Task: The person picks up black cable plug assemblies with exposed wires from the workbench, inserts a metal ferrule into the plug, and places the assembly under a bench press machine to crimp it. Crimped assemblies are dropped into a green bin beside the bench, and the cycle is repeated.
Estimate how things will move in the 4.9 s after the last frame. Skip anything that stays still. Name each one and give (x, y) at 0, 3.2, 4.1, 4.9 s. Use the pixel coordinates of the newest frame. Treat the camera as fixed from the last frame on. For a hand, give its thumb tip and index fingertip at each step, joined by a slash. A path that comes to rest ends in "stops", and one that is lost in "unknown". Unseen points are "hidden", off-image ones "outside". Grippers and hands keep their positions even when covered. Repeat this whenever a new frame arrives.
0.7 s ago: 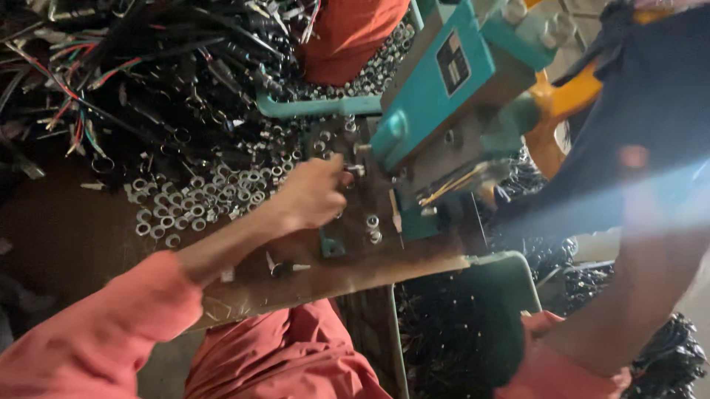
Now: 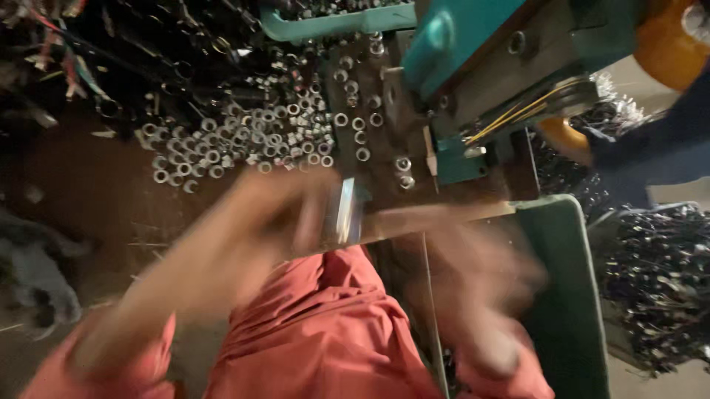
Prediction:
black cable plug assembly with blue tip: hidden hidden (205, 274) (128, 260)
small metal ferrule: hidden hidden (270, 173) (209, 230)
left hand: (323, 227)/(316, 231) (178, 285)/(190, 253) (183, 287)/(223, 276) (102, 270)/(157, 259)
right hand: (442, 258)/(442, 220) (282, 359)/(270, 332) (272, 185)/(272, 180) (229, 246)/(211, 222)

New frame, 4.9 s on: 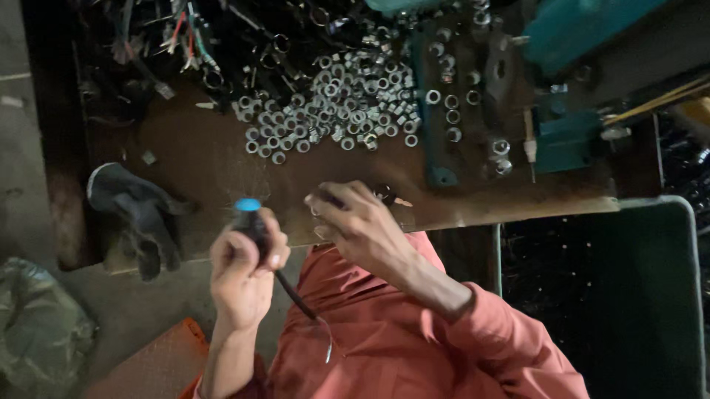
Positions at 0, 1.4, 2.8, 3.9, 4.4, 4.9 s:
black cable plug assembly with blue tip: (251, 226) (487, 68) (382, 253) (525, 225) hidden hidden
small metal ferrule: (314, 206) (495, 61) (399, 250) hidden hidden hidden
pair of black-headed keys: (386, 196) (386, 196) (432, 204) hidden hidden hidden
left hand: (233, 233)/(271, 228) (469, 111)/(472, 71) (374, 268)/(380, 236) (476, 198)/(511, 150) unknown
right hand: (328, 223)/(317, 198) outside (423, 234)/(435, 233) (538, 238)/(520, 221) outside/(705, 333) (507, 226)/(515, 206)

